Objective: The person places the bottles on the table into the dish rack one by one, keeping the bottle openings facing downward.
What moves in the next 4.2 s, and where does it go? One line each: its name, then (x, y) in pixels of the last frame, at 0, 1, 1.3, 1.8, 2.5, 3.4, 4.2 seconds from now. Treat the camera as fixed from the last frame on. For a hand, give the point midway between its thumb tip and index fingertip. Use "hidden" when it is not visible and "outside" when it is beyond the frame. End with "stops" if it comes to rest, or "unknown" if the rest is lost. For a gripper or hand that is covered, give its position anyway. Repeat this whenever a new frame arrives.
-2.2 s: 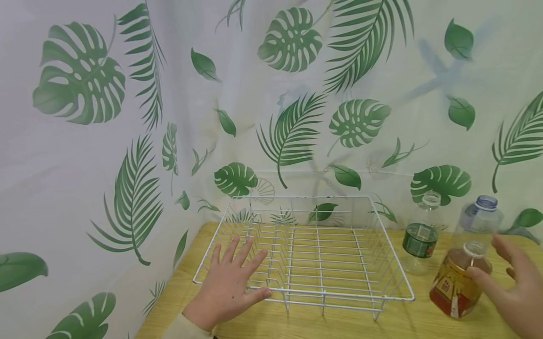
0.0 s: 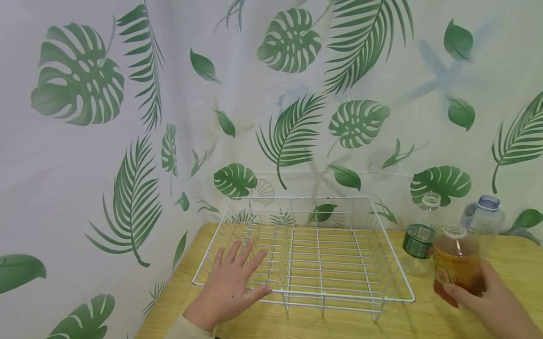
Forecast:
bottle with red and gold label: (456, 267) (347, 266) (338, 277) (335, 286) (335, 291) (354, 281) (365, 293)
left hand: (279, 259) (330, 264) (331, 271) (332, 277) (334, 282) (349, 277) (361, 291)
right hand: (445, 258) (354, 259) (349, 267) (341, 275) (340, 280) (373, 240) (358, 255)

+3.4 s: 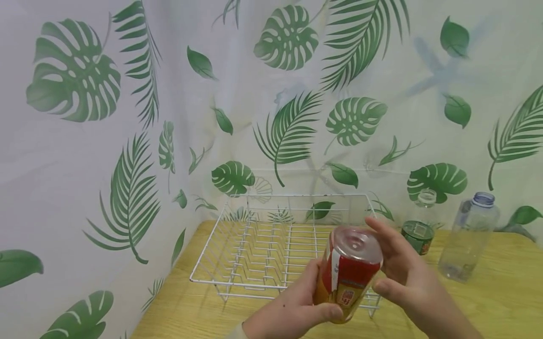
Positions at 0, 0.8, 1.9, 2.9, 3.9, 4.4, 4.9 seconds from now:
bottle with red and gold label: (346, 275) (356, 287) (364, 281) (376, 274) (376, 272) (363, 230) (326, 191)
left hand: (344, 273) (356, 287) (253, 237) (220, 240) stops
right hand: (368, 237) (354, 251) (362, 239) (378, 231) (382, 226) (369, 193) (329, 163)

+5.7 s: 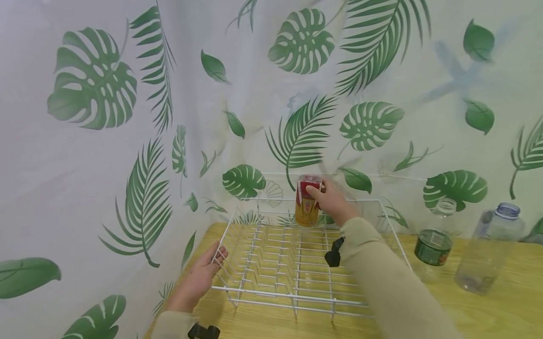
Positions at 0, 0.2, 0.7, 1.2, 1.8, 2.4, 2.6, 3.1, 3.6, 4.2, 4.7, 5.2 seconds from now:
clear bottle with green label: (434, 243) (434, 243) (434, 243) (434, 243) (434, 243) (434, 243) (434, 243) (434, 243) (435, 241) (435, 238) (455, 223) (420, 263)
left hand: (233, 244) (233, 244) (232, 244) (233, 244) (233, 244) (233, 246) (233, 245) (232, 245) (232, 245) (233, 245) (233, 237) (274, 238)
right hand: (316, 181) (316, 184) (317, 186) (323, 175) (348, 173) (436, 195) (444, 201) (440, 223) (421, 245) (419, 243) (431, 226) (395, 239)

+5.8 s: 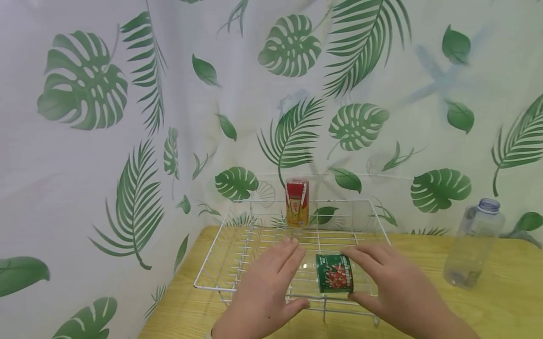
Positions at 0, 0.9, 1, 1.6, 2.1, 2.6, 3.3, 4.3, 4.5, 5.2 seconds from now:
clear bottle with green label: (331, 273) (334, 281) (334, 280) (341, 264) (358, 270) (358, 283) (352, 272) (354, 249) (353, 243) (364, 213)
left hand: (313, 267) (320, 277) (320, 277) (327, 271) (350, 287) (353, 292) (325, 268) (224, 241) stops
right hand: (347, 265) (342, 275) (342, 275) (378, 238) (369, 236) (351, 252) (355, 249) (366, 240) (368, 239) (390, 227)

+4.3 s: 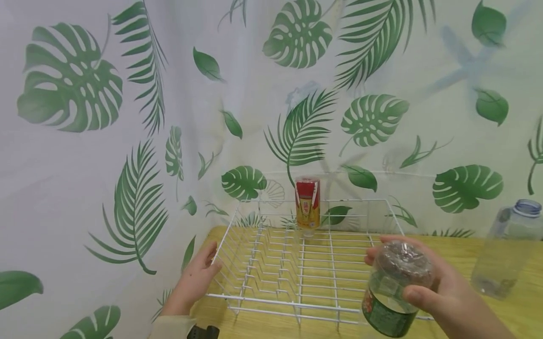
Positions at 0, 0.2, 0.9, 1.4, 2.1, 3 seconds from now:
clear bottle with green label: (393, 299) (394, 298) (413, 286) (407, 234) (361, 191) (341, 196)
right hand: (386, 247) (388, 247) (414, 233) (409, 184) (362, 155) (348, 167)

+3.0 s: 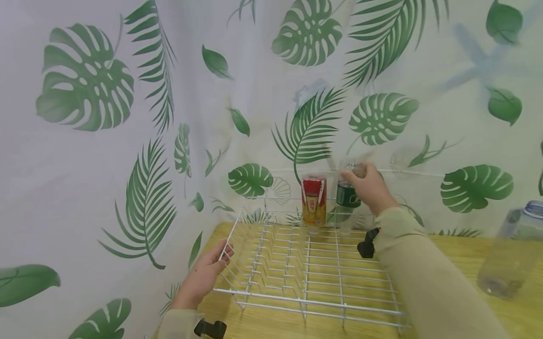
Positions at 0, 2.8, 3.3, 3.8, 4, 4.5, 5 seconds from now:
clear bottle with blue neck: (514, 251) (514, 251) (524, 259) (527, 263) (526, 264) (521, 259) hidden

